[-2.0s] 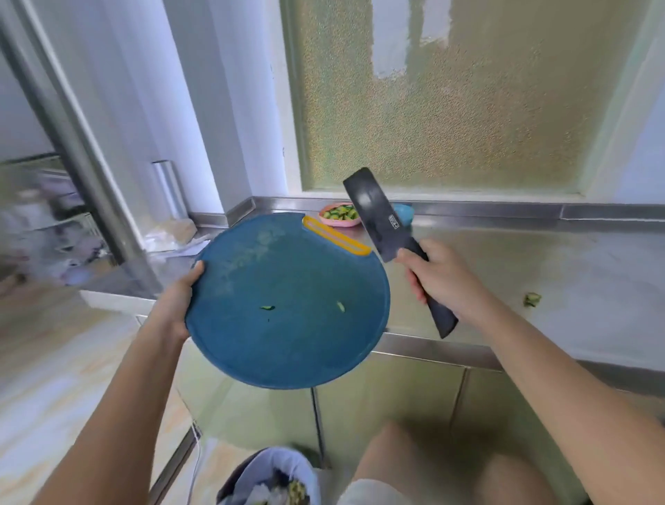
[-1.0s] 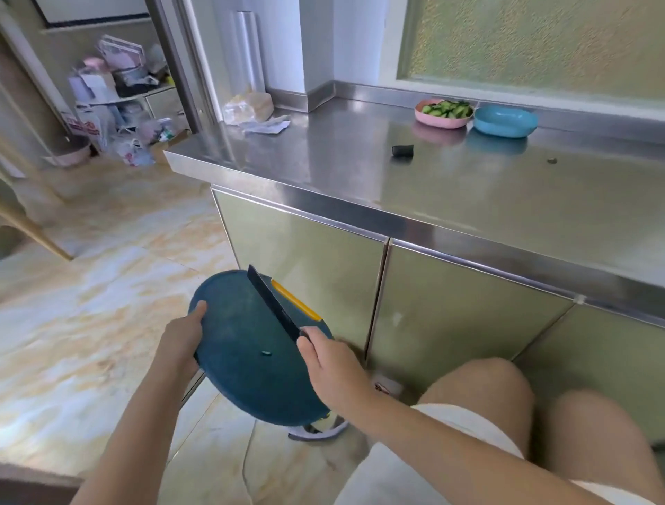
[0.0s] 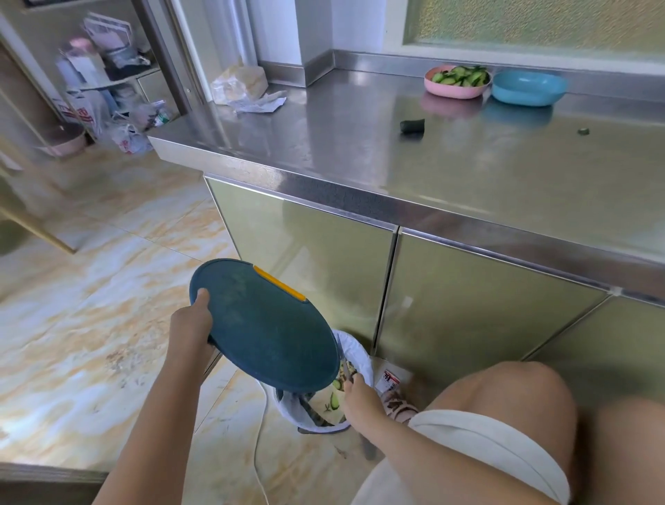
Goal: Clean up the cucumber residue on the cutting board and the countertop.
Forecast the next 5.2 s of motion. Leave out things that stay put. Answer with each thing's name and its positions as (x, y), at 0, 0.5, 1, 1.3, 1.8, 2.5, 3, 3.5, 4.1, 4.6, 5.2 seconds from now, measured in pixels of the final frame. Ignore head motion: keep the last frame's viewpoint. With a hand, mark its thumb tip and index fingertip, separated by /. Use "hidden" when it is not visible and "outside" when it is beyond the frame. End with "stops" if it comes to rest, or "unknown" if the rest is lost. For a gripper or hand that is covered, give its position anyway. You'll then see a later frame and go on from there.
round blue cutting board: (266, 325) (263, 331) (232, 333) (190, 310) (340, 166) outside outside outside stops
black kitchen cleaver: (344, 367) (321, 354) (315, 306) (345, 283) (616, 54) outside outside outside outside outside outside
left hand: (204, 288)/(215, 309) (208, 287)/(210, 312) (155, 254)/(162, 270) (97, 217)/(120, 235) (211, 95)/(240, 103) (660, 70)/(656, 92) outside outside outside/(661, 104) (593, 128)/(585, 117) (569, 135)/(578, 128)
right hand: (351, 381)/(353, 374) (329, 373)/(330, 362) (331, 339)/(343, 332) (358, 313)/(370, 310) (620, 114)/(654, 108) outside outside outside outside outside outside

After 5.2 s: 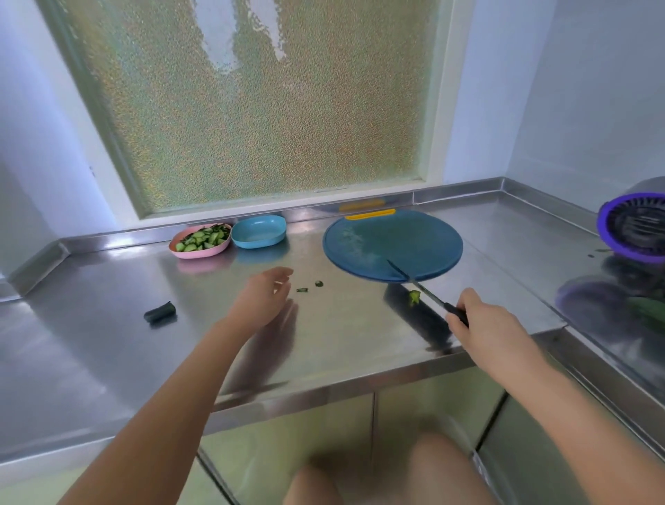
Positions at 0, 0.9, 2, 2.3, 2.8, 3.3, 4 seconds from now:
black kitchen cleaver: (424, 289) (384, 305) (311, 281) (266, 301) (242, 307) (210, 306) outside
dark green cucumber end: (160, 312) (160, 312) (171, 312) (233, 322) stops
small light green cucumber chunk: (414, 298) (386, 306) (269, 328) stops
tiny dark cucumber scrap: (319, 283) (319, 283) (313, 284) (271, 304) (252, 323) stops
left hand: (285, 283)/(290, 271) (237, 350)/(247, 331) (166, 319)/(171, 305) (231, 329)/(236, 304) (135, 390)/(134, 364) (131, 381)/(141, 354) outside
right hand: (449, 313)/(463, 316) (402, 321)/(412, 327) (329, 295)/(339, 294) (291, 313)/(301, 311) (274, 320)/(286, 321) (240, 319)/(255, 320) outside

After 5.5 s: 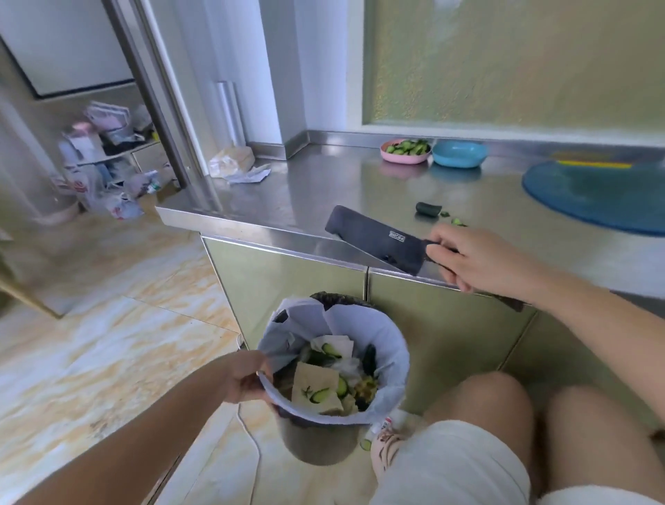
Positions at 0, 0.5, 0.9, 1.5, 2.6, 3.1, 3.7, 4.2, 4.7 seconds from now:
black kitchen cleaver: (393, 244) (502, 189) (504, 204) (459, 213) (382, 308) (333, 349) (327, 355) (327, 356) (328, 343)
lined trash bin: (332, 373) (390, 358) (388, 355) (385, 354) (364, 369) (342, 396) (324, 418) (322, 398) (322, 398)
dark green cucumber end: (428, 209) (428, 209) (428, 209) (426, 207) (356, 379) (337, 400) (322, 417) hidden hidden
small light green cucumber chunk: (457, 222) (457, 222) (457, 222) (450, 225) (394, 323) (343, 362) (335, 369) (331, 371) hidden
left hand: (262, 385)/(276, 372) (310, 354)/(326, 347) (315, 350)/(321, 344) (313, 349)/(318, 342) (298, 380)/(305, 369) unknown
right hand: (429, 248)/(436, 259) (533, 189)/(545, 199) (534, 205)/(533, 219) (488, 205)/(497, 238) (408, 306)/(426, 302) (352, 348)/(363, 347) (344, 355)/(355, 355) (344, 356)/(354, 360) (345, 347)/(357, 349)

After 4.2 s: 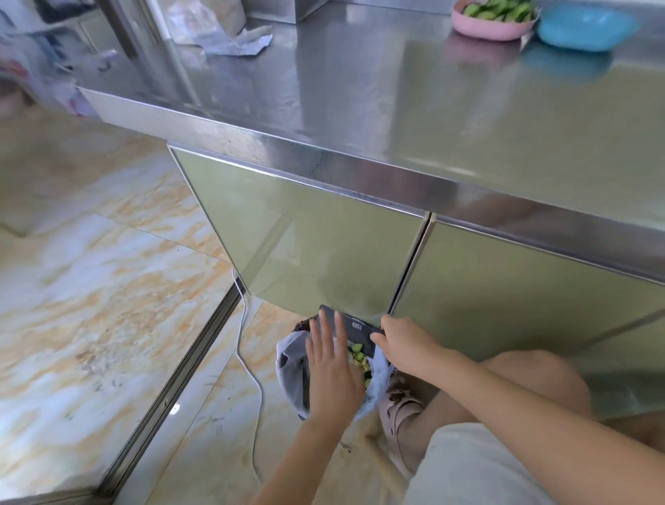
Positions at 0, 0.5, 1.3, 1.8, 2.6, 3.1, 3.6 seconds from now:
black kitchen cleaver: (353, 330) (361, 324) (398, 335) (426, 319) (661, 155) outside (662, 85)
left hand: (345, 367)/(332, 315) (360, 381)/(352, 318) (337, 369)/(317, 331) (330, 325)/(313, 358) (429, 121)/(421, 101) (522, 95)/(484, 91) (519, 87)/(485, 70)
right hand: (375, 330)/(391, 340) (384, 328)/(407, 338) (428, 332)/(451, 347) (506, 331)/(484, 322) outside outside outside

